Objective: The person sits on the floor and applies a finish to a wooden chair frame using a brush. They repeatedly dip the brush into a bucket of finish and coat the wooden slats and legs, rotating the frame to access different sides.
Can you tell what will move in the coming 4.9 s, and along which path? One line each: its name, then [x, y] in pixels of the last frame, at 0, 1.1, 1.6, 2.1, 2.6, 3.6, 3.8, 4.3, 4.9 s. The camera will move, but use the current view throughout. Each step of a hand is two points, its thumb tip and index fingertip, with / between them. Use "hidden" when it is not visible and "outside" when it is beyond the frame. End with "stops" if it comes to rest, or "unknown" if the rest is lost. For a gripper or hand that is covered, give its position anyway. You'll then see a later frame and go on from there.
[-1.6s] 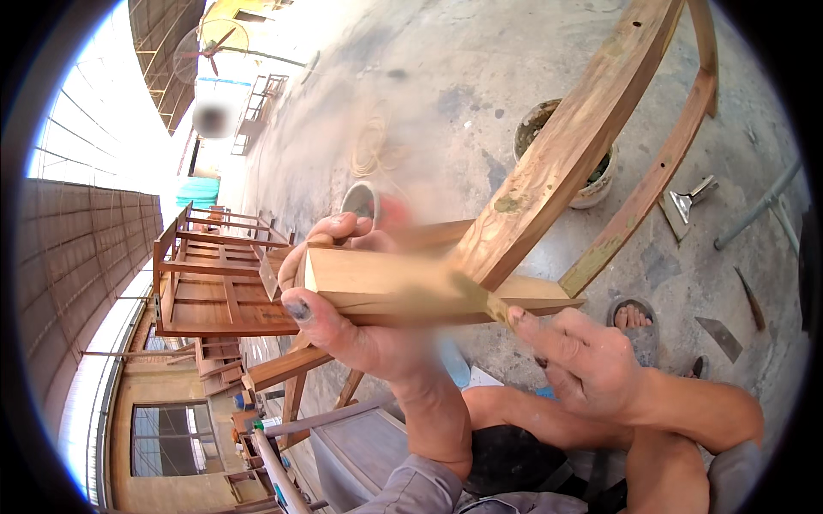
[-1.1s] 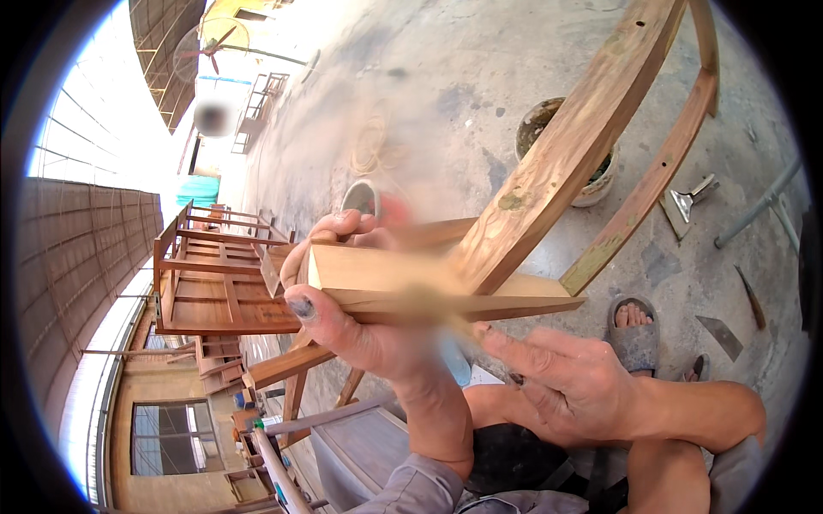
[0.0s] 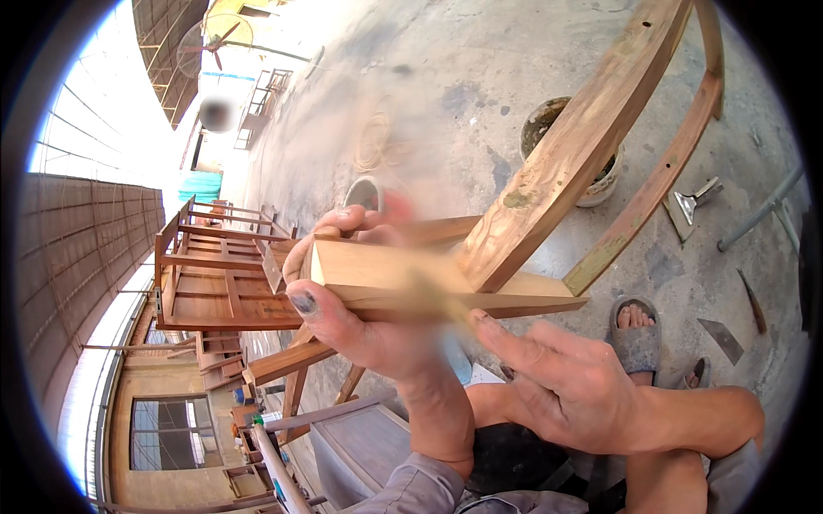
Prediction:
wooden chair back frame with two curved slats: [547, 184] [550, 185] [553, 186] [555, 187] [545, 189] [490, 163] [485, 162] [462, 156] [453, 111]
narrow yellow putty applicator: [460, 312] [487, 320] [496, 318] [468, 323] [478, 321] [622, 326] [617, 320] [603, 321] [645, 288]
left hand: [276, 302]/[326, 225] [275, 312]/[325, 231] [274, 315]/[327, 240] [283, 314]/[327, 242] [275, 321]/[322, 236] [265, 241]/[322, 188] [268, 241]/[324, 197] [263, 234]/[314, 190] [235, 151]/[294, 147]
right hand: [513, 383]/[486, 319] [532, 352]/[500, 329] [538, 372]/[517, 310] [537, 389]/[495, 327] [531, 370]/[505, 318] [635, 351]/[628, 336] [632, 345]/[625, 326] [616, 344]/[612, 321] [640, 298]/[626, 296]

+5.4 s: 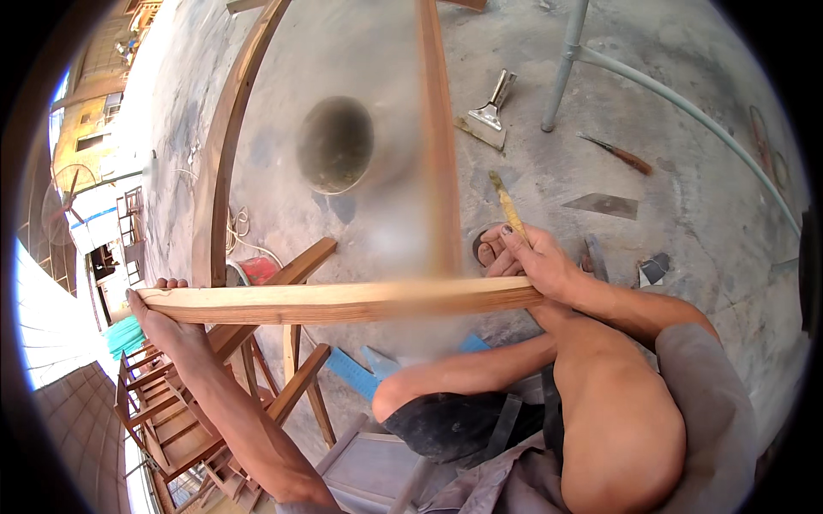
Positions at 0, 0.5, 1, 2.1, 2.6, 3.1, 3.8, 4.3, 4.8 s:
wooden chair back frame with two curved slats: [215, 180] [225, 209] [219, 204] [287, 149] [322, 151] [335, 152] [319, 155] [314, 150] [315, 145]
narrow yellow putty applicator: [509, 209] [536, 191] [534, 137] [610, 108] [573, 165] [555, 169] [544, 170] [523, 187] [525, 183]
left hand: [132, 289]/[159, 279] [168, 295]/[188, 280] [172, 285]/[191, 269] [240, 256]/[261, 240] [280, 268]/[304, 243] [337, 247]/[337, 242] [334, 241]/[331, 239] [329, 244]/[331, 237] [330, 243]/[342, 232]
right hand: [504, 231]/[489, 239] [531, 212]/[515, 220] [541, 175]/[526, 190] [602, 135]/[587, 145] [567, 176]/[559, 183] [553, 181]/[547, 186] [546, 183]/[540, 184] [546, 212]/[536, 186] [535, 197]/[528, 178]

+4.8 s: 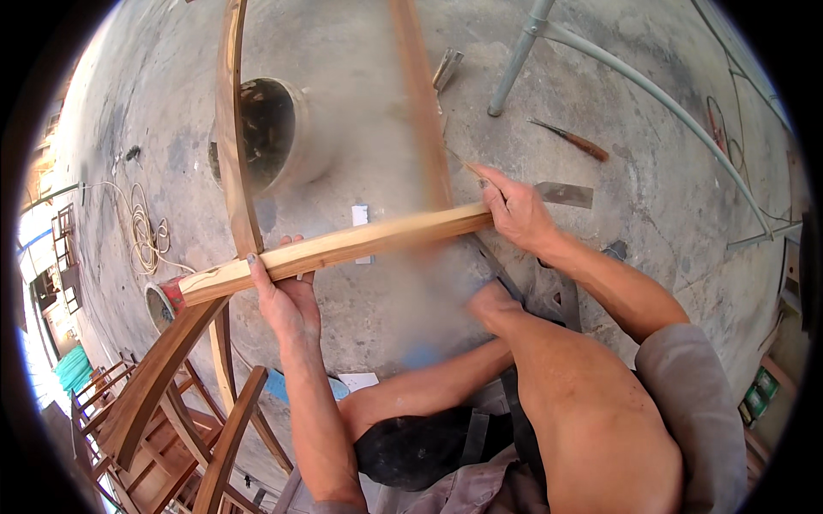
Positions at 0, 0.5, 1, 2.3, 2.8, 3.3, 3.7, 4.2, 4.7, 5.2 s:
wooden chair back frame with two curved slats: [230, 141] [230, 149] [240, 164] [245, 159] [249, 161] [252, 163] [249, 160] [241, 158] stops
narrow yellow putty applicator: [476, 172] [517, 178] stops
chisel with brown wooden handle: [574, 140] [574, 140] [536, 165] [281, 242] [275, 242] [277, 241] [275, 241] [256, 225] [250, 214] [254, 215]
left hand: [251, 259]/[264, 244] [252, 262]/[268, 248] [227, 273]/[234, 261] [234, 275]/[242, 264] [235, 280]/[239, 268] [259, 276]/[246, 270] [244, 276]/[244, 268] [233, 279]/[243, 266] stops
right hand: [487, 187]/[477, 166] [540, 156]/[540, 145] [545, 179]/[544, 167] [337, 235]/[300, 234] [337, 238]/[298, 235] [338, 240]/[299, 236] [336, 230]/[296, 232] [321, 195]/[273, 213] [308, 158]/[261, 206] [311, 159]/[264, 207]

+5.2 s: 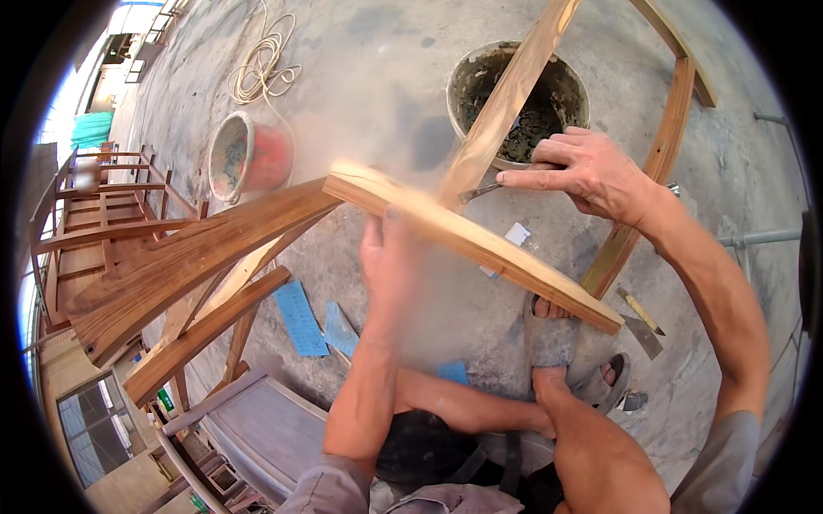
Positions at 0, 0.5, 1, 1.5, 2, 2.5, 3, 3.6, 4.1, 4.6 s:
wooden chair back frame with two curved slats: [499, 113] [499, 112] [499, 114] [499, 114] [498, 113] [500, 111] [508, 110] [476, 98] [482, 99] [495, 101]
chisel with brown wooden handle: [502, 184] [498, 195] [506, 223] [502, 222] [502, 227] [496, 224] [503, 218] [604, 341] [592, 337] [573, 309]
left hand: [393, 207]/[399, 193] [394, 206]/[399, 193] [393, 205]/[396, 191] [394, 205]/[397, 192] [391, 205]/[396, 191] [393, 204]/[396, 189] [388, 203]/[394, 188] [373, 197]/[384, 180] [377, 201]/[386, 184] [381, 204]/[389, 185]
right hand: [562, 179]/[502, 180] [557, 200]/[501, 189] [545, 248]/[512, 221] [539, 250]/[505, 221] [536, 254]/[505, 225] [534, 255]/[502, 226] [529, 257]/[501, 221] [596, 367]/[610, 337] [589, 365]/[601, 339] [566, 321]/[576, 289]

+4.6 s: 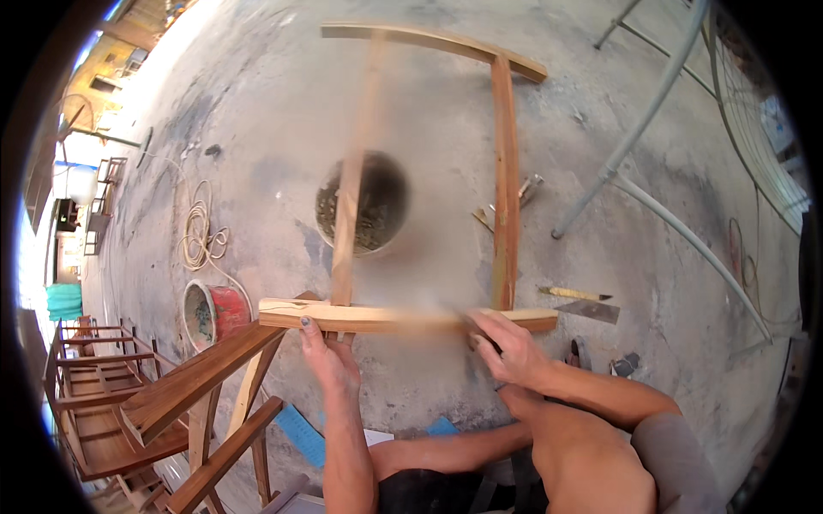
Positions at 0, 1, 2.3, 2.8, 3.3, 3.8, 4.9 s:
chisel with brown wooden handle: [478, 332] [413, 315] [386, 304] stops
left hand: [300, 323]/[307, 308] [301, 319]/[311, 304] [330, 320]/[318, 309] [325, 318]/[317, 308] [313, 319]/[315, 307] [311, 320]/[316, 308] [332, 320]/[319, 309]
right hand: [481, 343]/[469, 315] [446, 334]/[416, 318] [418, 316]/[384, 305] stops

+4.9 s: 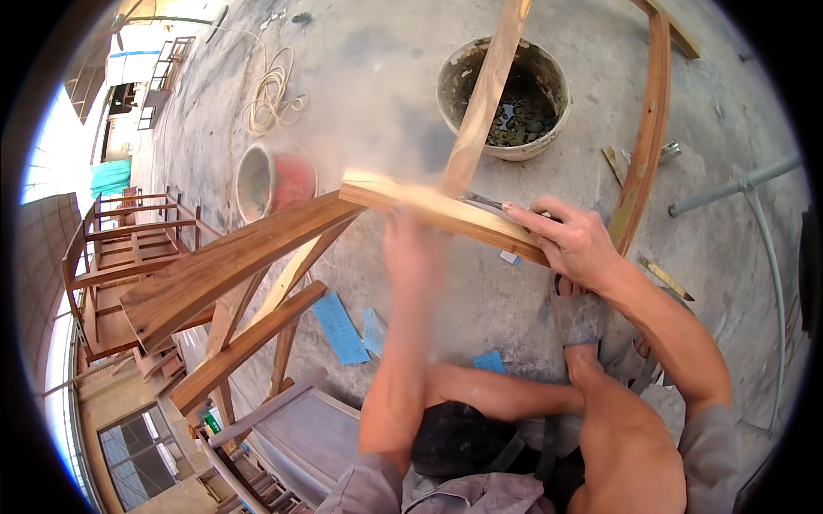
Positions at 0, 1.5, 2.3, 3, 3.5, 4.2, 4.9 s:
wooden chair back frame with two curved slats: [482, 109] [485, 103] [482, 88] [486, 88] [483, 95] [492, 93] [483, 96]
chisel with brown wooden handle: [507, 207] [479, 201] [496, 142] [499, 178] [452, 220] [537, 200] [689, 273]
left hand: [431, 209]/[414, 191] [400, 201]/[411, 190] [387, 189]/[398, 185] [458, 199]/[442, 193] [488, 218]/[459, 190] [494, 235]/[468, 201] [477, 221]/[470, 219]
right hand: [532, 236]/[511, 205] [511, 226]/[479, 203] [501, 153]/[469, 127] [475, 187]/[456, 160] [448, 214]/[413, 200] [518, 193]/[493, 158] [684, 266]/[687, 251]

